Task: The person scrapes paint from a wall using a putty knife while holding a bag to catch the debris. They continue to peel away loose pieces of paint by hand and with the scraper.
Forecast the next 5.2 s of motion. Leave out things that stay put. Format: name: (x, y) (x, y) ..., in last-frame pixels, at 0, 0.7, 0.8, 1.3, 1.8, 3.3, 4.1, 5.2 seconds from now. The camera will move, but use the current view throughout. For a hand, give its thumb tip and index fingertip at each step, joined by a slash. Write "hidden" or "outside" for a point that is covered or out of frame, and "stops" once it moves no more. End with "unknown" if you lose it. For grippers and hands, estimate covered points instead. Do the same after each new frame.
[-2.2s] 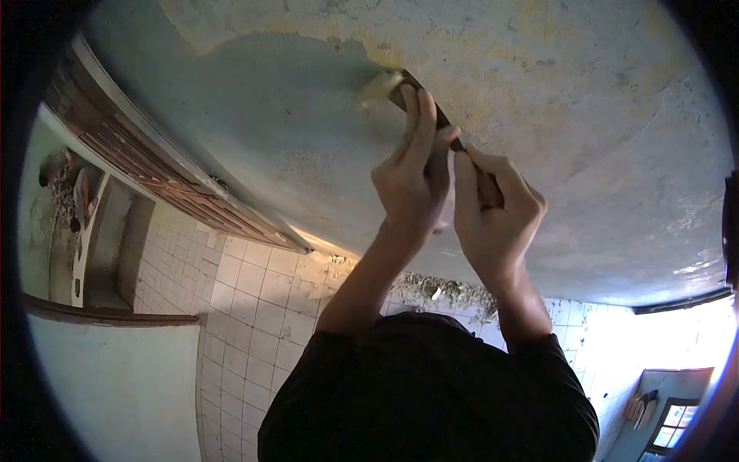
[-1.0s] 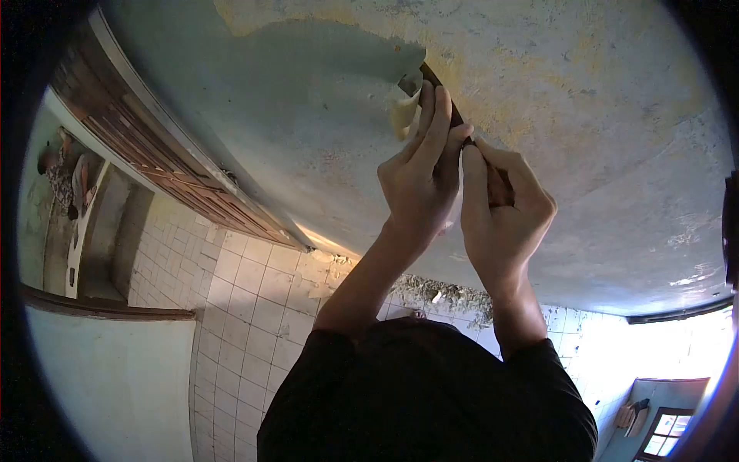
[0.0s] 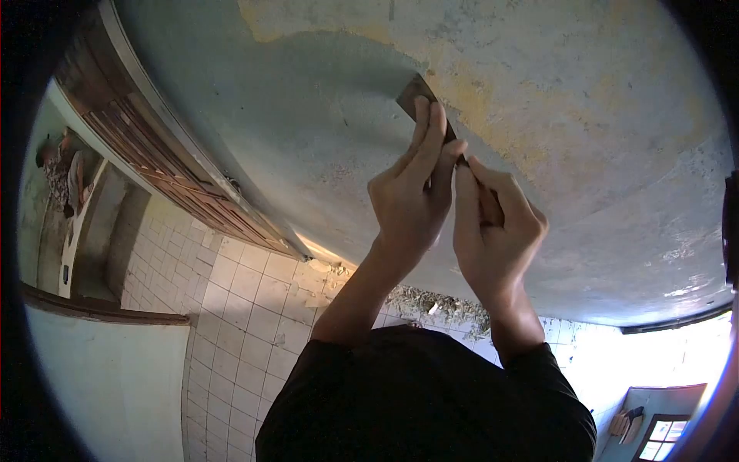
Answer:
putty knife with wooden handle: (458, 152) (471, 146) (460, 132) (472, 163) (419, 103) (502, 195) (492, 177) (423, 261)
pointed metal trowel: (450, 230) (446, 214) (445, 211) (426, 210) (407, 208) hidden hidden (409, 329)
left hand: (460, 153)/(440, 111) (474, 146)/(457, 103) (456, 120)/(436, 78) (459, 153)/(446, 110) (414, 88)/(392, 49) (501, 199)/(474, 151) (490, 168)/(463, 131) (423, 247)/(418, 257)
right hand: (474, 179)/(478, 169) (479, 159)/(482, 151) (476, 155)/(478, 144) (480, 172)/(480, 167) (428, 122)/(435, 119) (513, 213)/(516, 212) (499, 195)/(505, 192) (440, 254)/(439, 258)

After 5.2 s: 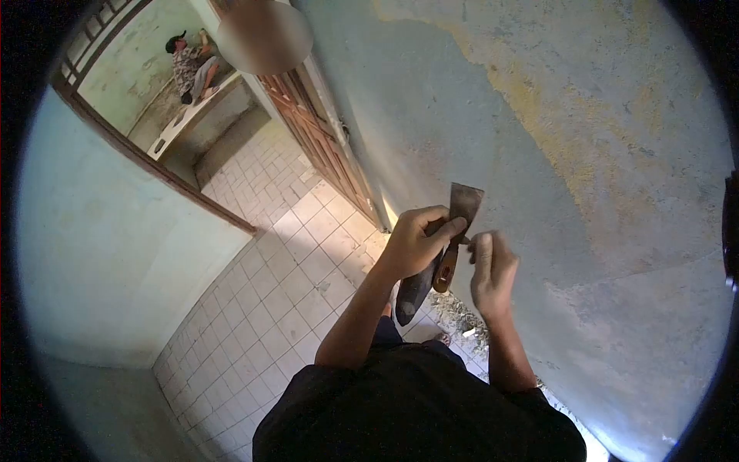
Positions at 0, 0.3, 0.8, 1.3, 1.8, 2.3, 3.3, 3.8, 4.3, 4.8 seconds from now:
putty knife with wooden handle: (456, 237) (475, 242) (511, 166) (490, 118) (495, 112) (484, 103) (485, 114) (459, 87) (450, 89) (397, 65)
pointed metal trowel: (415, 289) (414, 284) (404, 200) (453, 172) (433, 148) (445, 150) (455, 169) (440, 138) (435, 146) (390, 118)
left hand: (460, 223)/(455, 233) (480, 235)/(473, 238) (445, 147)/(443, 162) (482, 89)/(501, 110) (456, 87)/(457, 104) (469, 72)/(486, 99) (470, 78)/(483, 113) (440, 52)/(456, 85) (429, 56)/(445, 87) (377, 37)/(394, 54)
right hand: (473, 238)/(473, 244) (492, 218)/(485, 217) (514, 150)/(515, 173) (485, 77)/(486, 106) (488, 71)/(489, 101) (478, 61)/(481, 88) (475, 67)/(474, 94) (446, 41)/(454, 64) (428, 45)/(437, 65) (384, 21)/(395, 41)

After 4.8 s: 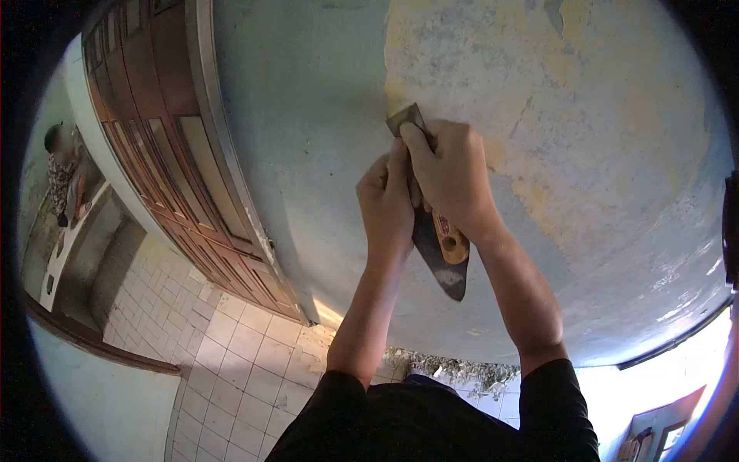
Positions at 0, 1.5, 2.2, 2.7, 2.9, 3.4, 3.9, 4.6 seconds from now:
putty knife with wooden handle: (430, 185) (389, 168) (376, 141) (376, 134) (383, 121) (446, 95) (459, 71) (436, 60)
pointed metal trowel: (439, 249) (381, 284) (371, 265) (368, 273) (379, 255) (405, 263) (428, 253) (408, 250)
left hand: (392, 145)/(417, 168) (390, 203)/(396, 236) (370, 172)/(380, 209) (373, 163)/(379, 211) (377, 150)/(381, 199) (452, 123)/(439, 188) (467, 89)/(456, 167) (444, 85)/(433, 163)
right hand: (412, 127)/(417, 151) (391, 98)/(378, 125) (383, 59)/(366, 87) (383, 50)/(366, 81) (384, 40)/(370, 68) (460, 17)/(434, 41) outside/(443, 11) outside/(426, 4)

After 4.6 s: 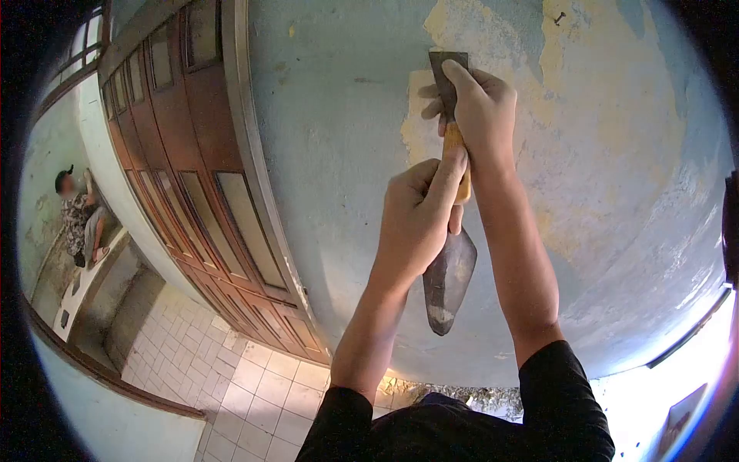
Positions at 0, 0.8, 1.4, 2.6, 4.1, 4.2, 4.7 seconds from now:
putty knife with wooden handle: (453, 129) (436, 147) (432, 123) (454, 55) (539, 149) (546, 161) (557, 130)
pointed metal trowel: (449, 273) (433, 287) (434, 269) (468, 215) (513, 280) (517, 294) (540, 265)
left hand: (463, 153)/(459, 208) (441, 168)/(440, 225) (436, 144)/(437, 201) (463, 68)/(466, 126) (550, 180)/(534, 226) (558, 189)/(541, 234) (569, 153)/(556, 204)
right hand: (453, 63)/(437, 77) (434, 83)/(418, 98) (431, 64)/(420, 77) (440, 3)/(439, 14) (549, 92)/(525, 104) (550, 104)/(527, 115) (555, 70)/(532, 80)

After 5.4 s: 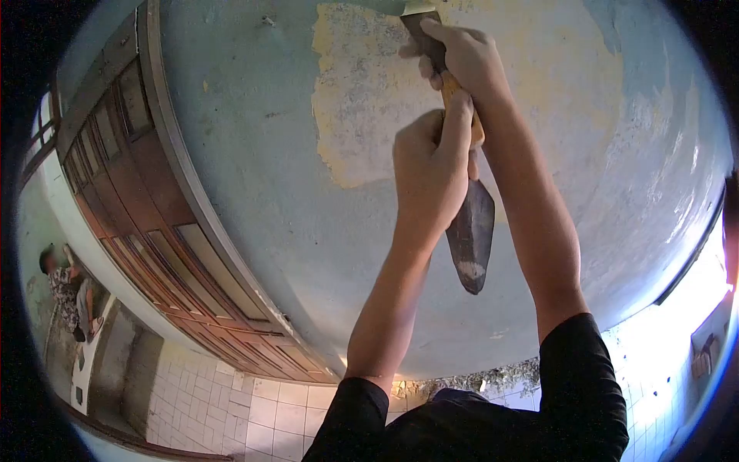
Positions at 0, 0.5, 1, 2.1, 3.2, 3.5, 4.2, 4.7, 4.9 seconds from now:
putty knife with wooden handle: (447, 79) (432, 76) (427, 41) (414, 40) (365, 7) (371, 3) outside (359, 17) (366, 21)
pointed metal trowel: (471, 226) (460, 223) (459, 194) (280, 230) (272, 207) (272, 207) (272, 204) (262, 207) (263, 206)
left hand: (471, 93)/(471, 158) (445, 94)/(456, 148) (439, 45)/(454, 104) (348, 125)/(283, 105) (334, 136)/(278, 106) (334, 136)/(280, 105) (335, 145)/(282, 107) (327, 142)/(281, 103) (324, 141)/(279, 105)
right hand: (426, 18)/(412, 38) (423, 42)/(409, 63) (410, 5)/(399, 29) (421, 55)/(422, 26) (390, 25)/outside (340, 19)/outside (393, 7)/outside (385, 30)/(347, 3) (390, 38)/(355, 4)

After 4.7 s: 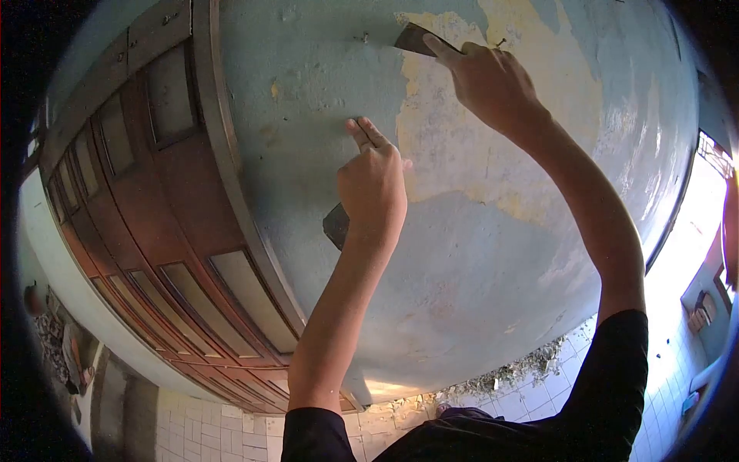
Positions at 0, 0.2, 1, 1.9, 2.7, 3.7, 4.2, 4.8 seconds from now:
putty knife with wooden handle: (443, 53) (452, 59) (467, 43) (505, 70) (498, 40) (465, 233) (435, 336) (504, 278)
pointed metal trowel: (336, 225) (336, 224) (333, 224) (332, 224) (329, 222) (407, 317) (419, 373) (498, 309)
left hand: (401, 160)/(358, 120) (399, 159)/(357, 122) (402, 160)/(358, 123) (404, 159)/(357, 123) (405, 160)/(357, 125) (400, 253)/(389, 253) (422, 312)/(429, 318) (484, 260)/(487, 273)
right hand: (465, 68)/(433, 39) (470, 76)/(444, 42) (484, 55)/(460, 25) (517, 91)/(508, 58) (509, 59)/(496, 31) (477, 247)/(460, 222) (438, 347)/(442, 312) (511, 287)/(504, 282)

